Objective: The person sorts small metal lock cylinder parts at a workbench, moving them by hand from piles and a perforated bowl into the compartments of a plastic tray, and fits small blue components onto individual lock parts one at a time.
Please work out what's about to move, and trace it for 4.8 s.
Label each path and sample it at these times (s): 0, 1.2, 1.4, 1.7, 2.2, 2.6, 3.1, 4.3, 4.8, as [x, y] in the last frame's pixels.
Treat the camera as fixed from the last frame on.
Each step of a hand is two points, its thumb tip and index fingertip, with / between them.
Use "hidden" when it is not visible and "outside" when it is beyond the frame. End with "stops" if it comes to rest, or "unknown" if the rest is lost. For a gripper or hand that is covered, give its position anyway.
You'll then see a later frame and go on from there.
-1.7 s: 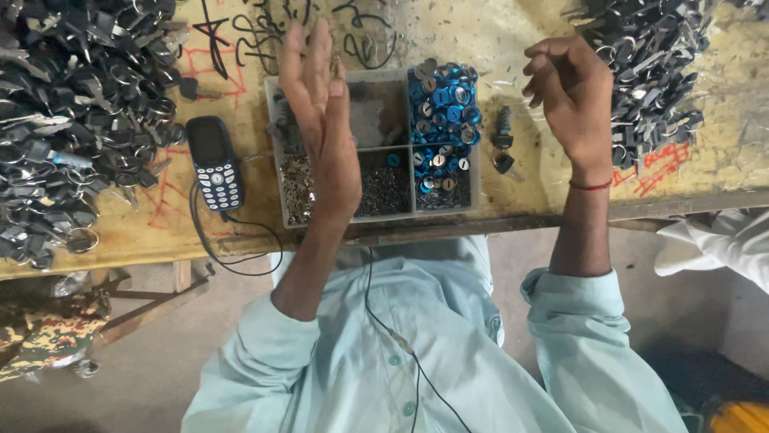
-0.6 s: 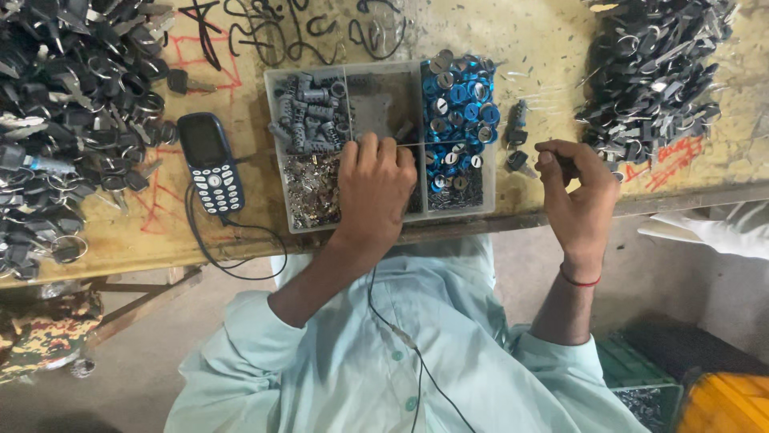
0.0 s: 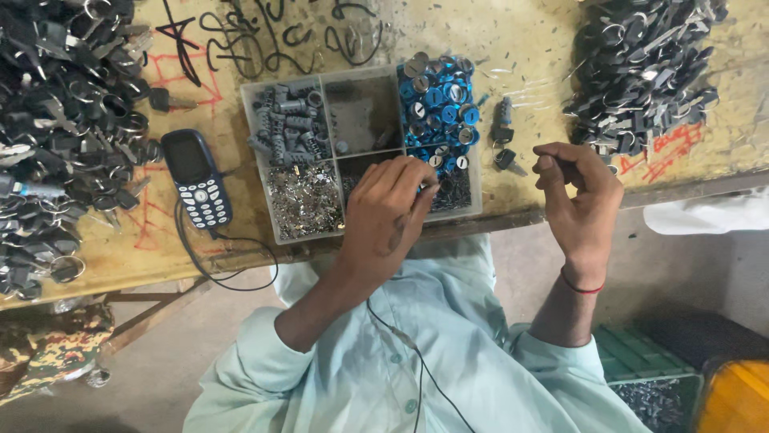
left hand: [437, 191]/[432, 179] [347, 227]/[343, 217] [299, 242]/[294, 236] [253, 241]/[248, 221] [352, 134]/[343, 55] [438, 68]/[421, 9] [431, 73]/[422, 16] [349, 133]/[339, 98] [399, 125]/[391, 123]
right hand: [543, 157]/[542, 150] [539, 166]/[549, 158] [541, 145]/[549, 132] [519, 171]/[529, 154] [531, 55]/[496, 4] [460, 60]/[445, 12] [459, 51]/[437, 6] [682, 81]/[624, 71] [625, 130]/[599, 127]

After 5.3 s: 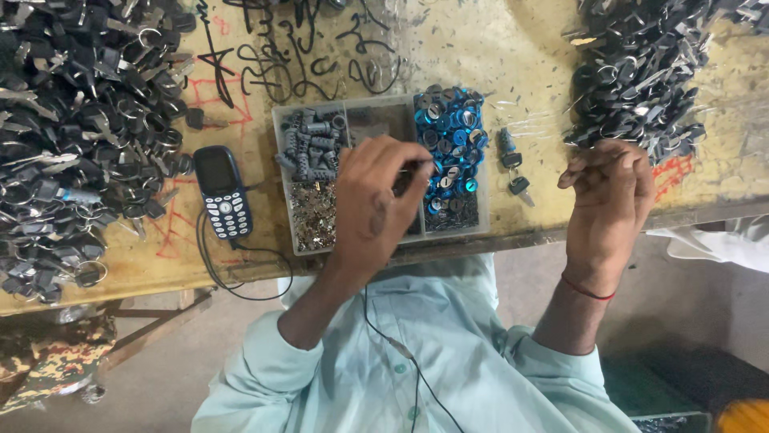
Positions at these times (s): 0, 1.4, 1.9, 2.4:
left hand: [431, 173]/[425, 166] [246, 307]/[240, 313] [538, 30]/outside outside

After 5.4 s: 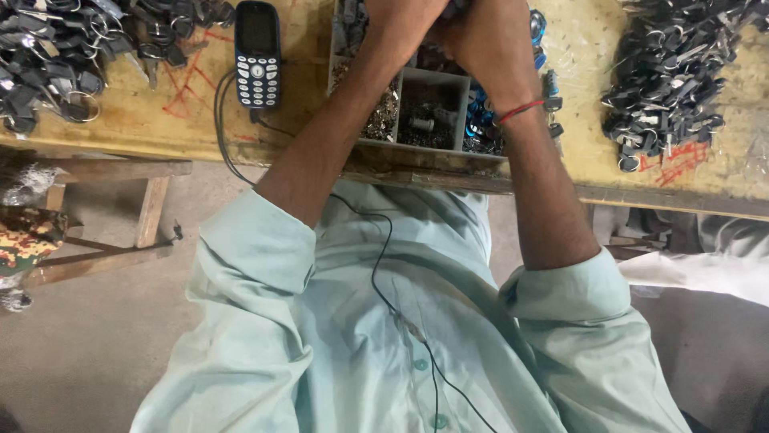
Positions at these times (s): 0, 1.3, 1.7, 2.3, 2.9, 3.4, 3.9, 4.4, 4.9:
handful of grey lock cylinders: [452, 12] [431, 18] stops
right hand: [439, 29]/[452, 6] outside unknown

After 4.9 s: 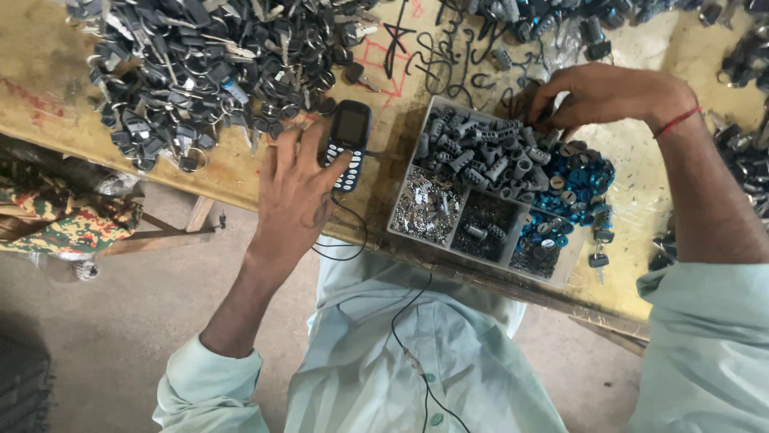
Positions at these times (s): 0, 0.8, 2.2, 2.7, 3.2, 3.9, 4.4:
left hand: [328, 202]/[347, 158] [346, 196]/[374, 163] [436, 151]/[461, 119] [431, 137]/[447, 114] [451, 222]/[461, 196] [409, 215]/[440, 200] [420, 199]/[444, 181]
right hand: [555, 124]/[536, 121] [514, 154]/[500, 135] [572, 118]/[564, 102] [541, 171]/[542, 152] outside [512, 214]/[521, 205] [584, 165]/[585, 155]

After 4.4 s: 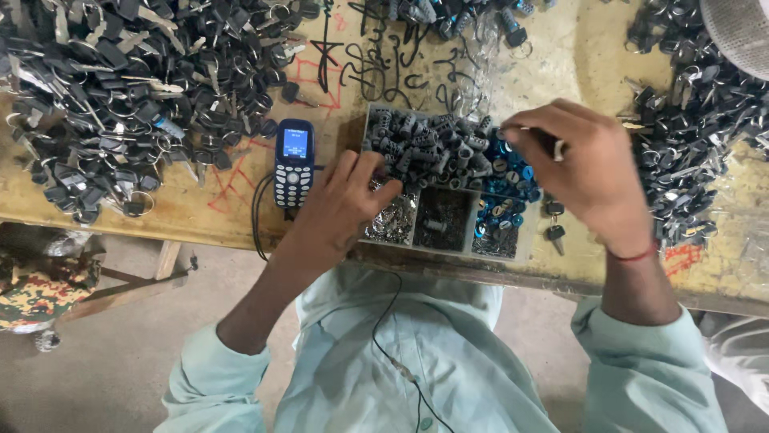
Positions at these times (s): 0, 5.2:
left hand: [373, 199]/[392, 178] [456, 46]/[440, 40]
right hand: [516, 140]/[515, 131] [419, 91]/[461, 55]

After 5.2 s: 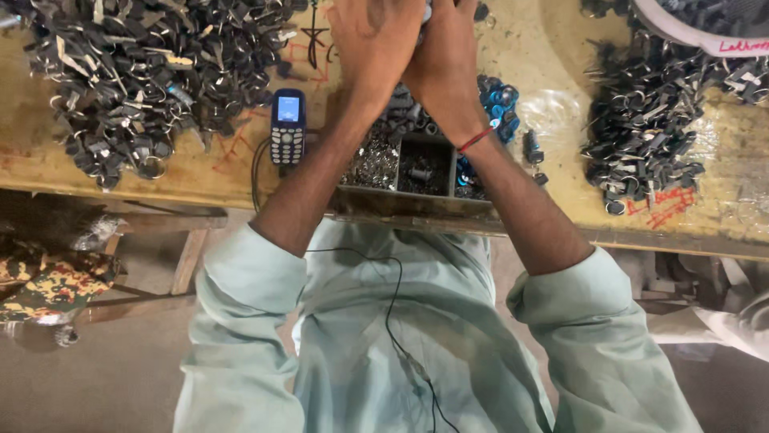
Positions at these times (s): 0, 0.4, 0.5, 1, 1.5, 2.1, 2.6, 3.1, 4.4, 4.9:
handful of grey lock cylinders: [423, 17] [406, 57] [413, 74] [417, 94] [420, 117] [416, 135] [411, 125] stops
left hand: outside [402, 32]/[399, 19] [404, 46]/[399, 29] [408, 65]/[403, 53] [402, 82]/[403, 65] [390, 98]/[395, 91] [399, 133]/[399, 122] [275, 85]/[284, 61] [351, 105]/[348, 81] [293, 122]/[302, 98]
right hand: [389, 36]/outside [401, 84]/[420, 28] [399, 96]/[420, 41] [405, 116]/[416, 65] [401, 142]/[408, 78] [426, 137]/[414, 98] [506, 69]/[505, 50] outside [432, 129]/[417, 117] outside

